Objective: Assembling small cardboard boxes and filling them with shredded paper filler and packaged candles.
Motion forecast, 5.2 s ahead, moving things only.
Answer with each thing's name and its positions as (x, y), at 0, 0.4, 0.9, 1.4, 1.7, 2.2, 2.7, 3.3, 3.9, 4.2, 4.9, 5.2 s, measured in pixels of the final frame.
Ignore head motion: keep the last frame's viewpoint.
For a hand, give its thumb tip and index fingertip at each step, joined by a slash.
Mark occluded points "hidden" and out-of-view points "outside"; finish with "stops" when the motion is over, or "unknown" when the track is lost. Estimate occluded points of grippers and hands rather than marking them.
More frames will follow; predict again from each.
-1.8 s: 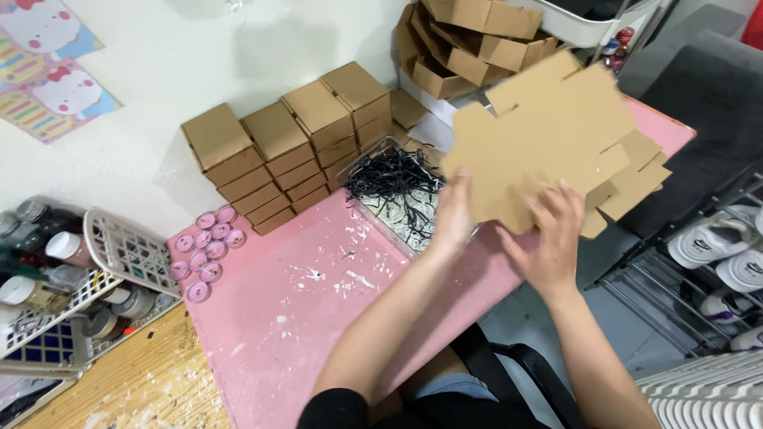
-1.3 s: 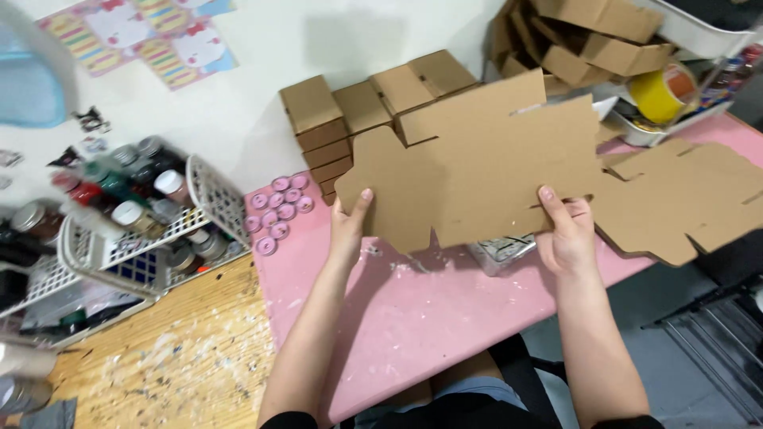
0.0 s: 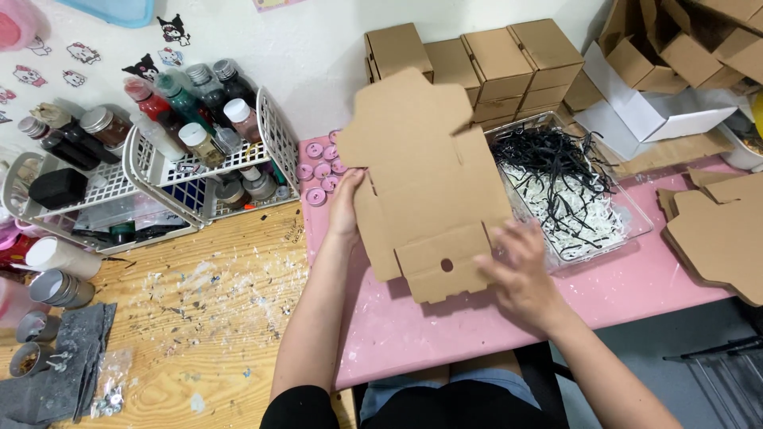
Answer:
brown cardboard mailer box: (423, 188) (428, 161) (436, 160) (439, 181) (438, 183) (420, 162) (426, 159) (424, 149) (428, 145) (424, 143) (465, 164) (445, 149)
left hand: (358, 174)/(369, 170) (359, 183)/(370, 173) (374, 197)/(384, 182) (363, 177)/(377, 164) (364, 178)/(380, 165) (351, 178)/(360, 169) (360, 177)/(370, 161) (365, 177)/(383, 160) (419, 207)/(425, 200) (401, 198)/(401, 182) (422, 210)/(427, 198) (407, 204)/(411, 189)
right hand: (485, 279)/(472, 261) (490, 232)/(525, 185) (486, 217)/(517, 187) (511, 232)/(487, 221) (521, 227)/(487, 217) (535, 250)/(542, 239) (448, 255)/(442, 235) (443, 251)/(432, 219) (451, 258)/(446, 225) (490, 260)/(498, 233) (482, 233)/(484, 210) (489, 222)/(483, 201)

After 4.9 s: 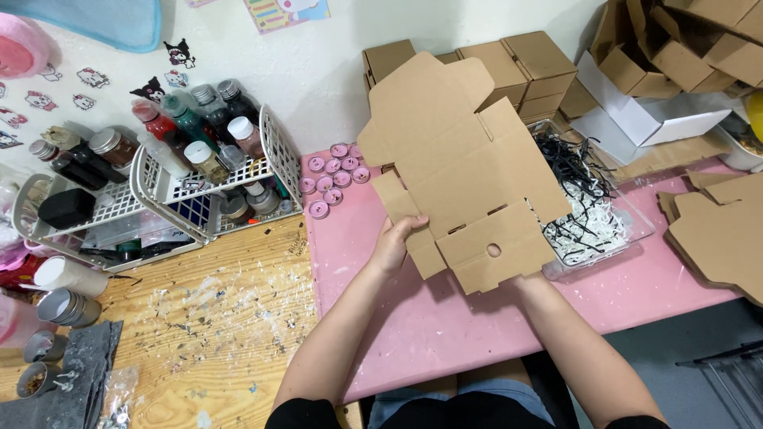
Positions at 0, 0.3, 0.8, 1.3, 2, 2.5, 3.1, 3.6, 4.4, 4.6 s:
brown cardboard mailer box: (459, 173) (439, 159) (452, 167) (404, 143) (412, 153) (433, 177) (396, 145) (388, 149) (440, 222) (437, 219)
left hand: (420, 219)/(424, 207) (404, 213)/(408, 199) (413, 219)/(420, 206) (377, 205)/(375, 187) (389, 208)/(392, 191) (402, 219)/(402, 202) (401, 211)/(402, 203) (377, 199)/(373, 185) (398, 234)/(399, 204) (397, 236)/(396, 199)
right hand: (479, 239)/(480, 217) (484, 227)/(479, 208) (479, 246)/(485, 206) (485, 253)/(479, 247) (384, 264)/(383, 249) (508, 194)/(476, 190) (468, 203)/(461, 197) (484, 204)/(478, 188) (498, 199)/(483, 186) (484, 202)/(484, 192)

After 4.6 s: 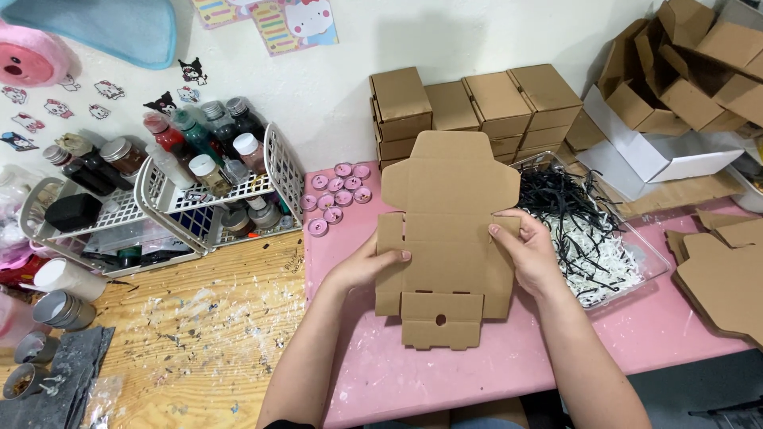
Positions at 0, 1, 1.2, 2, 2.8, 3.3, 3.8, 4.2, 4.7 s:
left hand: (405, 257)/(406, 220) (390, 244)/(389, 213) (390, 246)/(390, 217) (397, 238)/(394, 211) (393, 240)/(397, 205) (389, 233)/(395, 208) (416, 270)/(389, 227) (409, 282)/(387, 245) (430, 281)/(415, 232)
right hand: (493, 229)/(493, 218) (507, 224)/(492, 211) (502, 229)/(494, 218) (522, 221)/(491, 207) (480, 325)/(511, 250) (491, 279)/(515, 258) (528, 253)/(539, 219) (519, 254)/(533, 222) (485, 272)/(523, 221)

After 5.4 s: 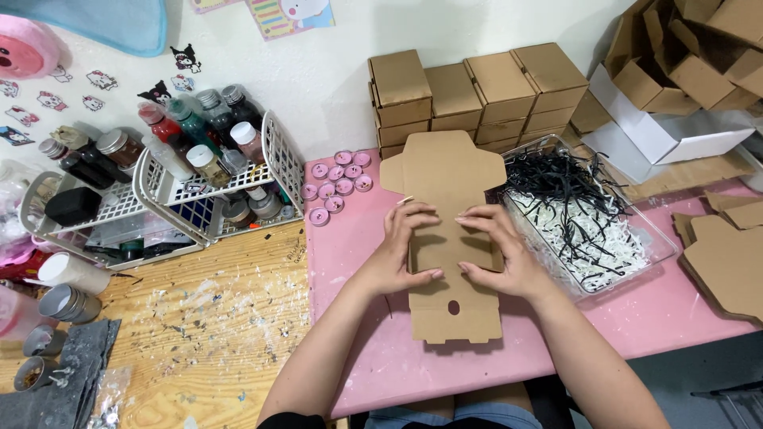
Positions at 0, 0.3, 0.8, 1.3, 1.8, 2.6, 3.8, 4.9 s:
brown cardboard mailer box: (451, 238) (455, 236) (463, 218) (471, 213) (477, 214) (477, 186) (478, 190) (469, 202)
left hand: (441, 276)/(433, 218) (438, 261)/(415, 210) (402, 258)/(421, 193) (424, 255)/(433, 202) (448, 290)/(460, 242) (434, 256)/(440, 246) (433, 237)/(419, 206) (431, 242)/(420, 221)
right hand: (462, 269)/(460, 223) (468, 263)/(478, 221) (465, 262)/(519, 206) (485, 253)/(539, 191) (571, 224)/(529, 170) (525, 229)/(532, 179) (478, 235)/(479, 224) (470, 229)/(484, 216)

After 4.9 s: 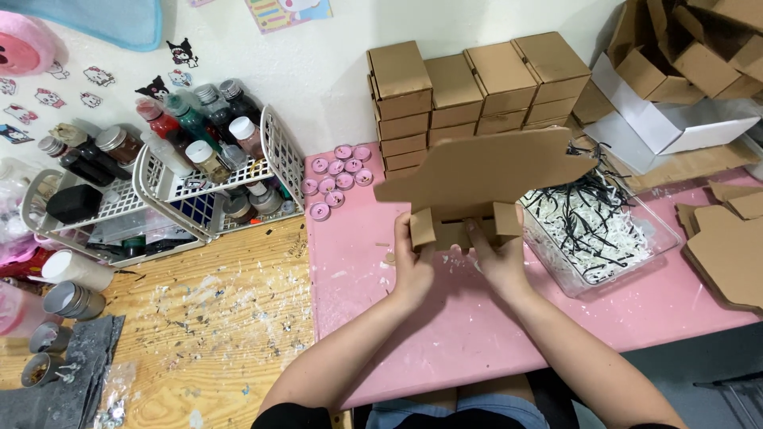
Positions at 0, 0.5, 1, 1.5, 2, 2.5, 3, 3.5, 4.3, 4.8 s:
brown cardboard mailer box: (471, 197) (470, 230) (471, 239) (484, 181) (458, 171) (451, 195) (450, 196) (469, 213) (462, 216) (454, 206)
left hand: (433, 237)/(421, 216) (437, 236)/(426, 223) (454, 248)/(434, 229) (458, 254)/(436, 204) (451, 244)/(408, 189) (452, 267)/(419, 200) (441, 264)/(414, 200) (447, 279)/(433, 213) (442, 254)/(420, 205) (432, 233)/(398, 195)
right hand: (472, 224)/(486, 211) (469, 232)/(471, 216) (469, 233)/(474, 223) (481, 225)/(480, 210) (474, 233)/(494, 191) (500, 225)/(492, 195) (505, 207)/(487, 204) (489, 217)/(488, 202) (508, 212)/(502, 186) (487, 246)/(530, 175)

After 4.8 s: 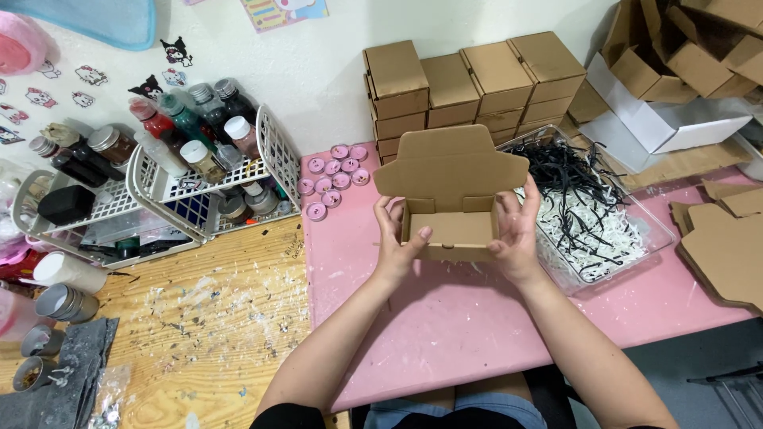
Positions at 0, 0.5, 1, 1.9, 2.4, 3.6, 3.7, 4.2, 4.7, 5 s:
brown cardboard mailer box: (451, 203) (448, 199) (447, 208) (428, 203) (422, 203) (431, 197) (431, 197) (431, 197) (441, 200) (436, 193)
left hand: (429, 229)/(394, 192) (428, 233)/(399, 195) (423, 224)/(404, 197) (433, 244)/(388, 180) (430, 239)/(386, 176) (404, 247)/(389, 237) (400, 247)/(389, 240) (397, 236)/(392, 226) (428, 249)/(423, 242) (483, 244)/(464, 225)
right hand: (484, 242)/(527, 171) (496, 227)/(493, 191) (491, 223)/(494, 199) (442, 169)/(437, 142) (441, 171)/(432, 162) (388, 311)/(392, 269) (389, 319)/(389, 265) (423, 288)/(420, 270) (576, 193)/(581, 166) (589, 171)/(609, 162)

